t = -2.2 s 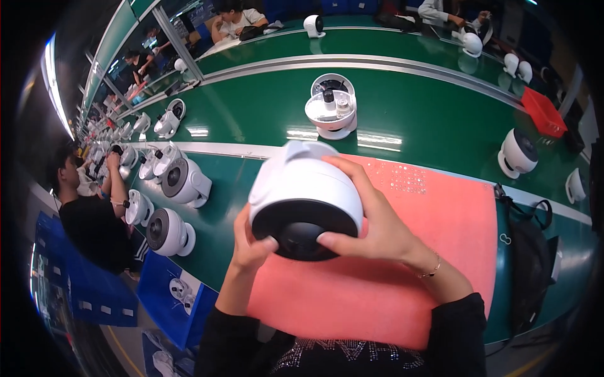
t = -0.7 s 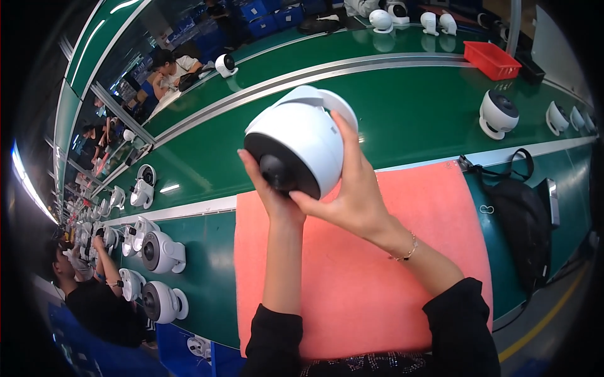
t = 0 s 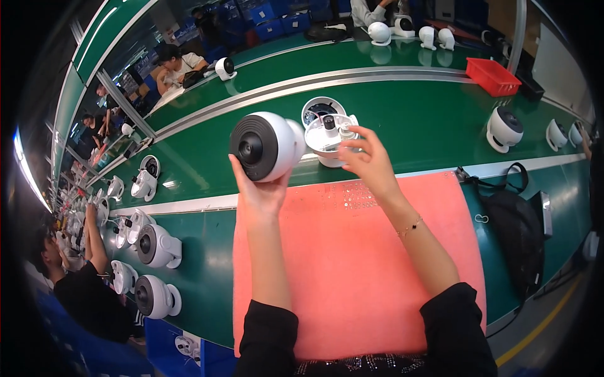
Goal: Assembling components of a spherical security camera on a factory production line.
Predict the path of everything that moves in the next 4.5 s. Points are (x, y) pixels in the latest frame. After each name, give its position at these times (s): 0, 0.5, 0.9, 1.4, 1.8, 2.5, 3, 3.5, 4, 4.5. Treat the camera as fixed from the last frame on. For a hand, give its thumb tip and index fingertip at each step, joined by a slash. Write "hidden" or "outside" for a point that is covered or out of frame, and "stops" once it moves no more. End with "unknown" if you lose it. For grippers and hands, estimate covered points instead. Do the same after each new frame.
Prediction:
white spherical camera with black face: (266, 146) (259, 153) (268, 174) stops
white spherical camera with black face: (327, 130) (340, 132) (315, 127) (248, 309) (253, 331) (261, 326) (233, 329) (267, 313) (251, 318) (259, 319)
left hand: (230, 155)/(255, 141) (245, 155)/(251, 163) (180, 195)/(203, 181) (201, 328)/(225, 314) (199, 353)/(222, 327) (246, 361)/(235, 333) (217, 365)/(195, 338) (262, 324)/(244, 298) (263, 343)/(243, 317) (255, 337)/(240, 334)
right hand: (338, 151)/(353, 128) (346, 145)/(359, 147) (350, 141)/(353, 128) (263, 274)/(251, 266) (274, 294)/(267, 290) (244, 315)/(240, 291) (246, 372)/(225, 366) (286, 321)/(284, 295) (265, 316)/(267, 289) (264, 302)/(287, 300)

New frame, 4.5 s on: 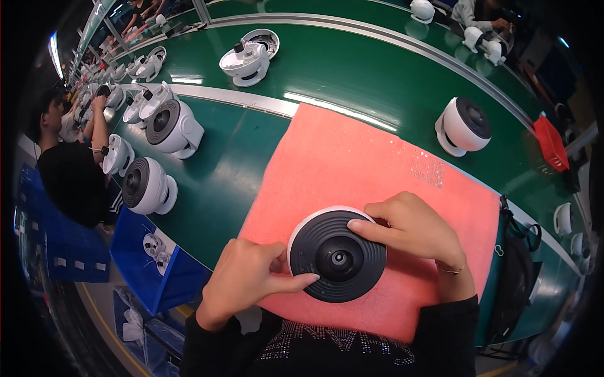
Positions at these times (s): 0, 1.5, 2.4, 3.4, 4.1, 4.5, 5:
white spherical camera with black face: (337, 254) (340, 253) (355, 240) (471, 125) (514, 148) stops
white spherical camera with black face: (248, 58) (248, 58) (248, 58) (248, 58) (383, 64) (384, 73) (328, 103)
left hand: (311, 279)/(282, 268) (321, 278)/(285, 267) (348, 293)/(321, 208) (425, 100)/(419, 110) (384, 73)/(363, 77) (352, 49)/(350, 69) (265, 76)/(278, 89)
right hand: (356, 231)/(376, 236) (353, 287)/(341, 244) (357, 289)/(371, 205) (476, 151)/(464, 119) (473, 126)/(459, 116) (467, 142)/(485, 104) (438, 174)/(422, 151)

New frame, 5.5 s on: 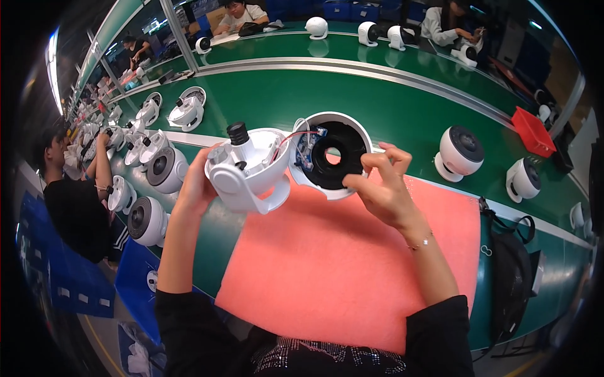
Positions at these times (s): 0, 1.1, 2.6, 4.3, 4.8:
white spherical camera with black face: (278, 165) (279, 277) (269, 271) (317, 179) (429, 127)
left hand: (210, 143)/(230, 148) (239, 290)/(245, 280) (257, 292)/(232, 286) (299, 279)/(280, 222) (316, 263)/(307, 227)
right hand: (359, 184)/(347, 186) (273, 271)/(286, 253) (267, 294)/(246, 268) (344, 167)/(327, 169) (430, 128)/(436, 142)

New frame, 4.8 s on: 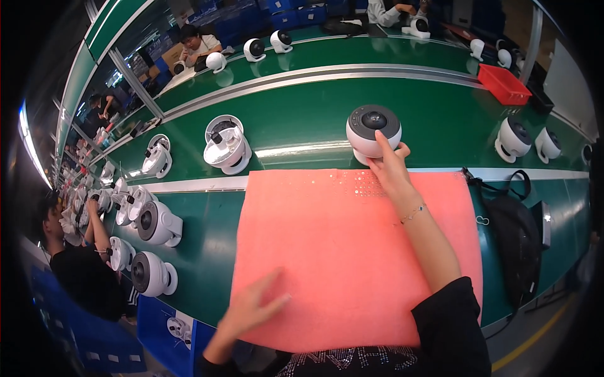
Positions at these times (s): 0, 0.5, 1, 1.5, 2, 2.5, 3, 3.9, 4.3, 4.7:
white spherical camera with black face: (374, 133) (404, 151) stops
white spherical camera with black face: (226, 144) (234, 142) (239, 158) (223, 228) (231, 331) (201, 320) (203, 316) (197, 313) (199, 312) (205, 311)
left hand: (287, 297)/(275, 264) (230, 149)/(224, 159) (197, 168)/(211, 170) (182, 215)/(201, 210) (274, 295)/(286, 290) (238, 330)/(232, 325) (241, 329)/(227, 333) (244, 326)/(231, 334) (245, 326)/(232, 331) (248, 323)/(235, 327)
right hand: (375, 133)/(391, 142) (346, 166)/(350, 156) (324, 194)/(309, 158) (309, 220)/(298, 217) (259, 325)/(257, 297) (243, 308)/(261, 292) (242, 283)/(268, 287) (241, 301)/(249, 288) (247, 329)/(226, 317) (246, 303)/(241, 283)

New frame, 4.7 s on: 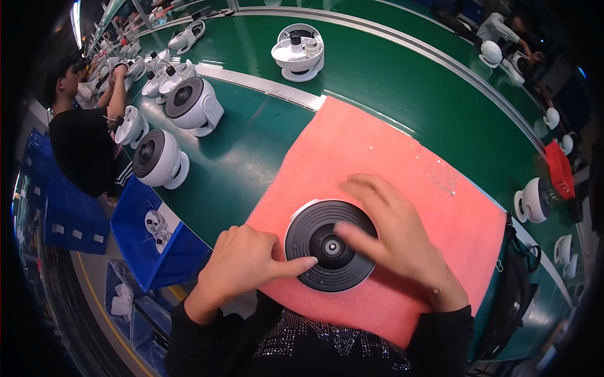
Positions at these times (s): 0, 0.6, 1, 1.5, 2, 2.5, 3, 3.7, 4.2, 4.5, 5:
white spherical camera with black face: (331, 245) (365, 217) (471, 133) (507, 115) (498, 115) (526, 159) stops
white spherical camera with black face: (298, 53) (298, 53) (298, 53) (298, 53) (298, 53) (413, 44) (442, 32) (433, 51) (405, 96) (391, 168) (337, 242)
left hand: (306, 262)/(274, 260) (347, 273)/(328, 178) (352, 150)/(365, 104) (409, 84)/(412, 83) (425, 222)/(432, 177) (397, 62)/(357, 61) (399, 39)/(393, 41) (369, 15)/(377, 40) (285, 47)/(308, 63) (332, 111)/(338, 126) (313, 149)/(320, 136)
right hand: (340, 236)/(339, 202) (358, 261)/(389, 175) (422, 230)/(494, 116) (470, 169)/(507, 107) (510, 119)/(491, 122) (476, 124)/(469, 127) (471, 125)/(477, 108) (416, 165)/(440, 127) (450, 166)/(456, 164) (449, 209)/(470, 176) (373, 246)/(373, 202)

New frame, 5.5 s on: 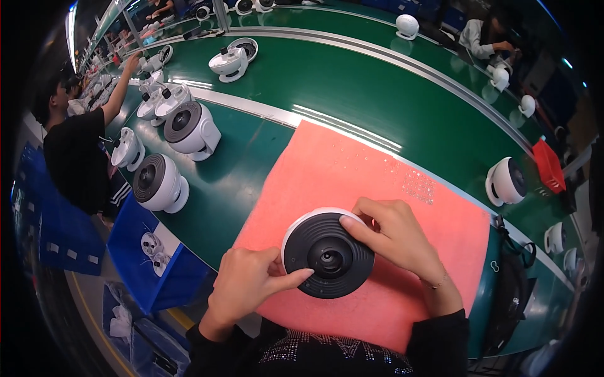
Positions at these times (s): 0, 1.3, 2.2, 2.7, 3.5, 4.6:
white spherical camera with black face: (327, 253) (353, 248) (400, 267) (431, 247) (434, 185) (504, 150)
left hand: (305, 274)/(280, 270) (316, 271)/(283, 272) (349, 297)/(322, 223) (349, 287)/(331, 210) (334, 290)/(326, 273) (252, 297)/(260, 293)
right hand: (343, 225)/(359, 228) (348, 278)/(328, 243) (363, 290)/(378, 218) (383, 304)/(417, 200) (417, 205)/(410, 158) (507, 150)/(499, 162)

